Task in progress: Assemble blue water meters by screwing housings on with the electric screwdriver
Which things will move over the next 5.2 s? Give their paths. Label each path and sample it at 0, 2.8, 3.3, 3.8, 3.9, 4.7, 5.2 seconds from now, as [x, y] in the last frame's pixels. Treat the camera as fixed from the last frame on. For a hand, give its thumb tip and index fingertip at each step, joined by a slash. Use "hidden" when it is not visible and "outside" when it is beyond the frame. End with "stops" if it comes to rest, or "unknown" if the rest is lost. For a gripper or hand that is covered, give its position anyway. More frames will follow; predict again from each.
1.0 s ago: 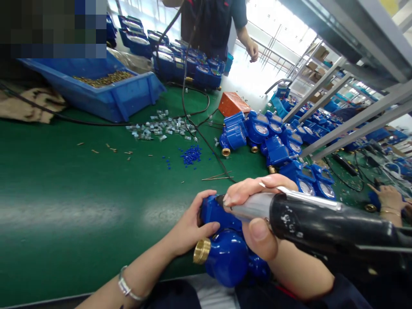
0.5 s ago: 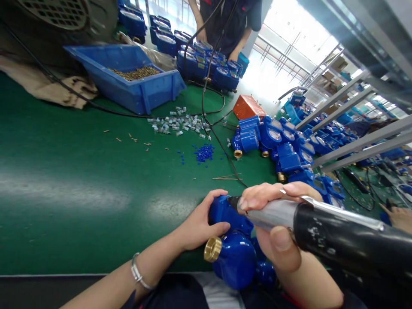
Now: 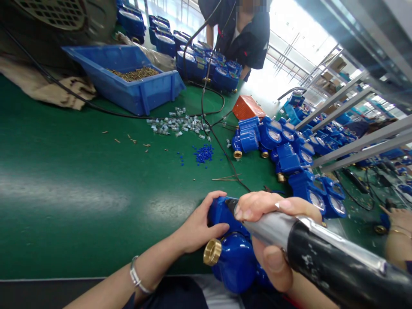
black and silver electric screwdriver: [317, 252] hidden hidden [362, 213] [356, 212] [321, 245] [309, 262]

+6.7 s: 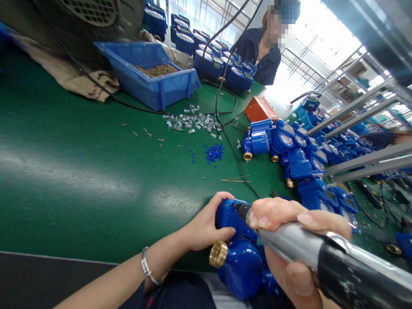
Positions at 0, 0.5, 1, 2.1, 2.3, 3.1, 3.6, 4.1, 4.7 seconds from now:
black and silver electric screwdriver: [341, 268] [396, 256] outside [379, 233] [377, 234] [365, 228] [370, 231] [358, 236] [357, 230]
blue water meter with brass fittings: [241, 252] [241, 248] [242, 239] [244, 240] stops
left hand: [232, 233]/[231, 201] [233, 224]/[229, 198] [238, 215]/[229, 193] [241, 210]/[230, 194] [240, 211]/[230, 195] [237, 213]/[230, 198] stops

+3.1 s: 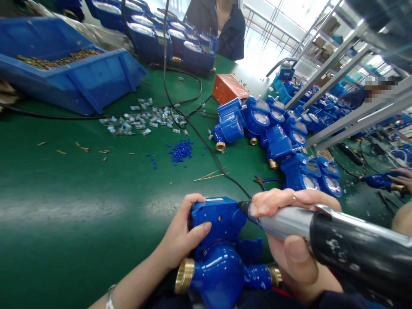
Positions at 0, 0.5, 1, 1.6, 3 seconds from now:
black and silver electric screwdriver: [338, 240] [345, 239] [331, 252] [328, 245] [327, 243]
right hand: [290, 241]/[310, 204] [305, 237]/[319, 200] [293, 260]/[318, 224] [299, 253]/[320, 215] [297, 251]/[311, 220]

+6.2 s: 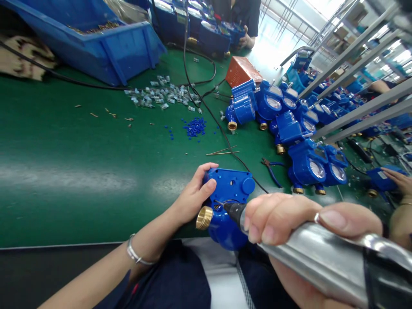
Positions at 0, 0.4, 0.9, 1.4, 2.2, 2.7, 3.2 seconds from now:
black and silver electric screwdriver: hidden hidden [237, 271] [218, 269] [226, 266] [211, 273] hidden
blue water meter with brass fittings: [229, 210] [227, 210] [223, 210] stops

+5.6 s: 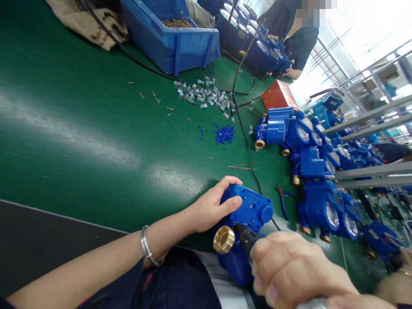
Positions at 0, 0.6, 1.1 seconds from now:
black and silver electric screwdriver: [303, 300] [324, 292] outside
right hand: outside [347, 295]/[340, 292] outside

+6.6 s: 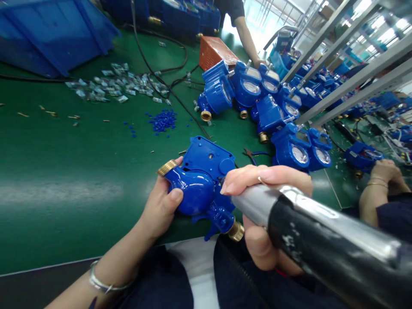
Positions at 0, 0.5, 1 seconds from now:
black and silver electric screwdriver: [306, 236] [273, 240] [249, 238]
left hand: [179, 189]/[180, 162] [196, 204]/[180, 166] [198, 205]/[182, 168]
right hand: [245, 232]/[270, 180] [227, 238]/[250, 186] [217, 239]/[233, 188]

